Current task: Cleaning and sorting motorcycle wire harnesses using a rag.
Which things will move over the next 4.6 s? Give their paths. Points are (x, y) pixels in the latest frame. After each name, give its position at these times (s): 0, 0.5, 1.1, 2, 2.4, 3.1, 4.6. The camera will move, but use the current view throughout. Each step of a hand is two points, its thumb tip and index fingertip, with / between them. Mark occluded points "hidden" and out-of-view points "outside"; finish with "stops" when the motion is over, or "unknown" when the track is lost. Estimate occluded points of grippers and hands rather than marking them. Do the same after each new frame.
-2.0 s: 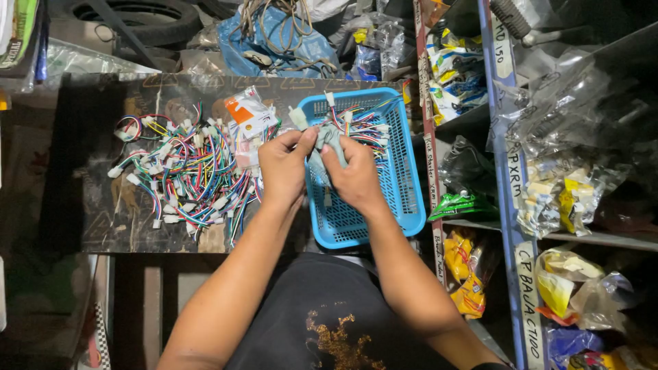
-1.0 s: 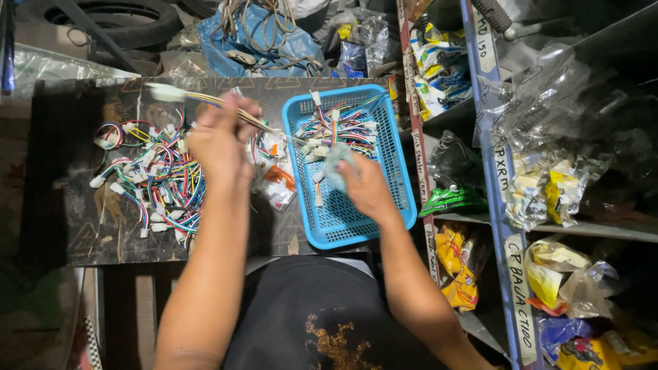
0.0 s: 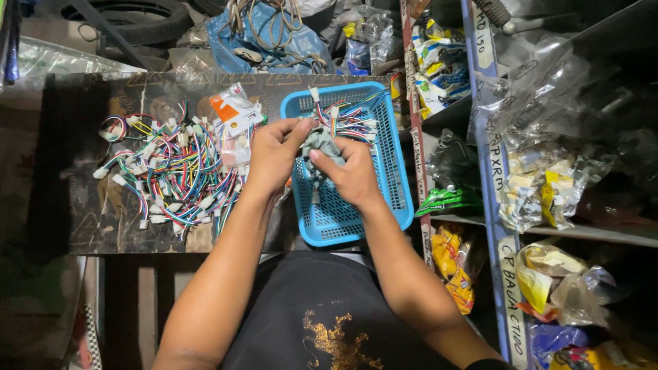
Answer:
grey-green rag: (321, 151) (334, 171) (286, 167) (371, 169) (288, 168) (256, 189) (267, 181)
yellow and brown wire harness: (314, 154) (286, 141) (236, 124) (331, 132) (331, 132) (331, 132) hidden
left hand: (306, 124)/(310, 122) (234, 111)/(251, 109) (216, 110)/(220, 108) (316, 169)/(326, 170) (256, 201)/(267, 199) (236, 198)/(239, 201) (256, 161)/(257, 154)
right hand: (311, 157)/(318, 164) (325, 176)/(336, 186) (275, 174)/(288, 180) (372, 163)/(373, 162) (290, 165)/(291, 146) (254, 183)/(259, 175) (252, 173)/(265, 186)

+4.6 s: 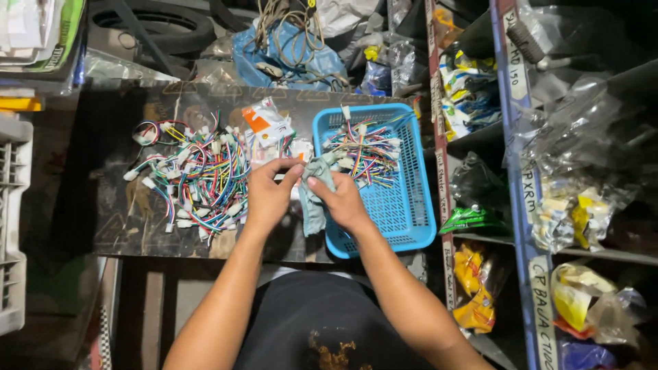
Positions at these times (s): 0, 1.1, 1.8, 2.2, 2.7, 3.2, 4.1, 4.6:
grey-green rag: (315, 188) (320, 165) (315, 172) (287, 172) (275, 191) (290, 165) (307, 189) (304, 194)
multicolored wire harness with white connector: (305, 170) (260, 151) (278, 181) (271, 182) (241, 171) (278, 181) (307, 217) (307, 216)
left hand: (301, 169)/(302, 163) (246, 134)/(248, 133) (271, 164)/(265, 164) (281, 172)/(278, 170) (221, 152)/(227, 155) (285, 173)/(285, 170) (301, 170)/(304, 165) (289, 166)/(296, 171)
right hand: (302, 180)/(312, 193) (309, 161)/(314, 176) (303, 167)/(307, 176) (274, 177)/(286, 192) (268, 196)/(284, 214) (273, 168)/(281, 179) (297, 179)/(308, 194) (295, 186)/(305, 198)

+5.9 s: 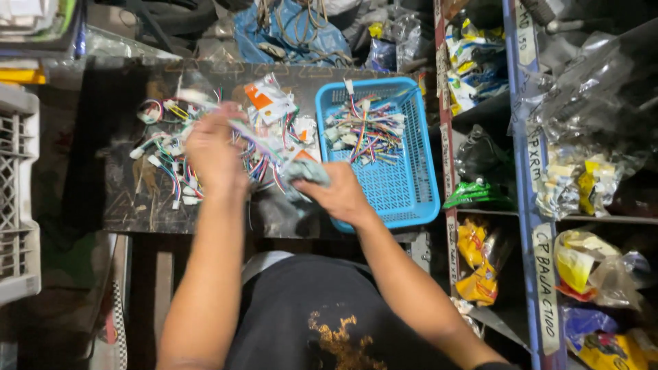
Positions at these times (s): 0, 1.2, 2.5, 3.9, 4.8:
grey-green rag: (302, 177) (464, 159) (286, 155) (375, 145) (396, 133)
multicolored wire harness with white connector: (242, 128) (376, 136) hidden hidden hidden
red, white and blue wire harness: hidden hidden (270, 163) (361, 133) (387, 122)
left hand: (223, 106)/(230, 111) (376, 145)/(369, 143) (271, 176)/(276, 177) (342, 139)/(345, 125) (373, 143)/(370, 124)
right hand: (291, 186)/(304, 189) (483, 146)/(484, 144) (287, 167)/(286, 155) (386, 149)/(377, 138) (398, 131)/(399, 124)

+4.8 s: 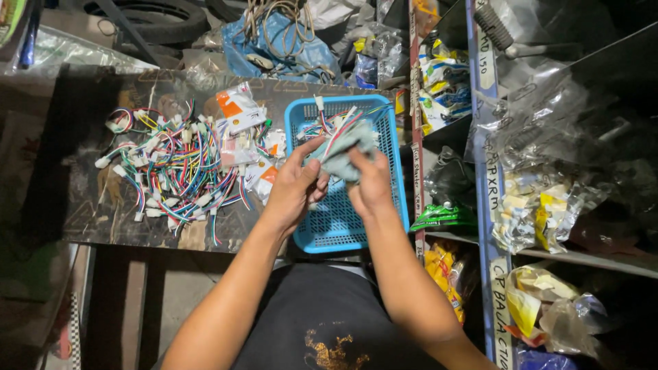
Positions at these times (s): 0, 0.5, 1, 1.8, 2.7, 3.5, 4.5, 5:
grey-green rag: (347, 149) (347, 168) (348, 178) (356, 178) (356, 185) (379, 159) (403, 150) (350, 166)
red, white and blue wire harness: (335, 137) (334, 148) (348, 145) (344, 142) (353, 149) (348, 137) (370, 161) (354, 133)
left hand: (316, 158)/(321, 138) (316, 160)/(330, 161) (330, 161)/(335, 158) (338, 168)/(342, 167) (341, 177)/(346, 189) (337, 163)/(345, 171) (357, 186)/(357, 196) (337, 159)/(346, 164)
right hand: (349, 147)/(352, 139) (357, 161)/(347, 161) (338, 170)/(343, 167) (351, 158)/(345, 163) (344, 155)/(344, 165) (408, 132)/(385, 135) (408, 140)/(410, 137) (349, 157)/(343, 147)

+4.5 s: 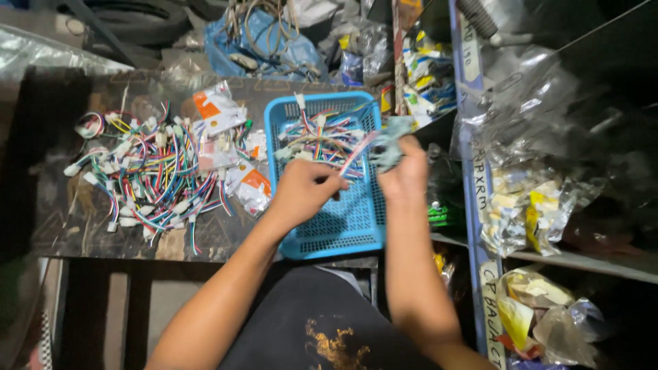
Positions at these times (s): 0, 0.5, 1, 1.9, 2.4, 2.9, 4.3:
grey-green rag: (391, 144) (334, 163) (348, 166) (352, 140) (352, 160) (387, 140) hidden
red, white and blue wire harness: (354, 156) (337, 127) (353, 134) (297, 126) (297, 133) (325, 153) hidden
left hand: (341, 183)/(342, 193) (321, 156)/(331, 161) (342, 158)/(328, 137) (322, 140)/(324, 135) (321, 144)/(326, 141) (330, 165)/(329, 159) (129, 192)/(145, 189)
right hand: (396, 133)/(397, 130) (332, 153)/(327, 143) (350, 145)/(347, 148) (370, 143)/(371, 130) (341, 149)/(349, 163) (398, 124)/(392, 135) (189, 169)/(200, 172)

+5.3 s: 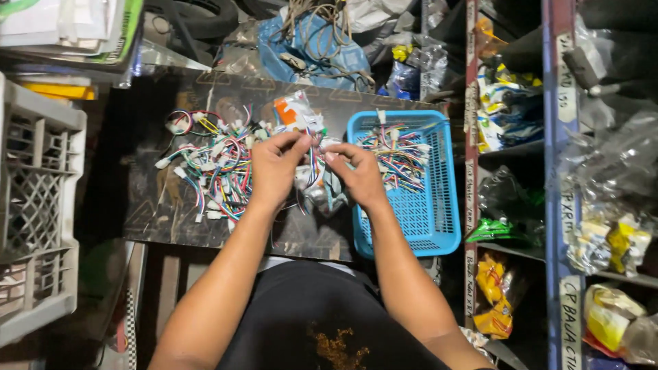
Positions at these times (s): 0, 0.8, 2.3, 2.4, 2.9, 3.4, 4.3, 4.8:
grey-green rag: (329, 180) (379, 171) (340, 194) (341, 192) (323, 185) (313, 186) (323, 159) (324, 167)
multicolored wire harness with two white connectors: (311, 159) (347, 198) (350, 199) (342, 189) (314, 166) (258, 144) (225, 150) (251, 166)
left hand: (309, 138)/(309, 136) (361, 162)/(361, 157) (349, 152)/(351, 147) (350, 151)/(352, 142) (285, 118)/(300, 124) (179, 97)/(203, 91) (277, 134)/(285, 128) (289, 149)/(304, 149)
right hand: (325, 159)/(322, 152) (377, 139)/(367, 133) (341, 164)/(335, 168) (343, 156)/(337, 161) (320, 170)/(316, 170) (309, 174)/(303, 178) (322, 155)/(323, 138) (311, 154)/(312, 178)

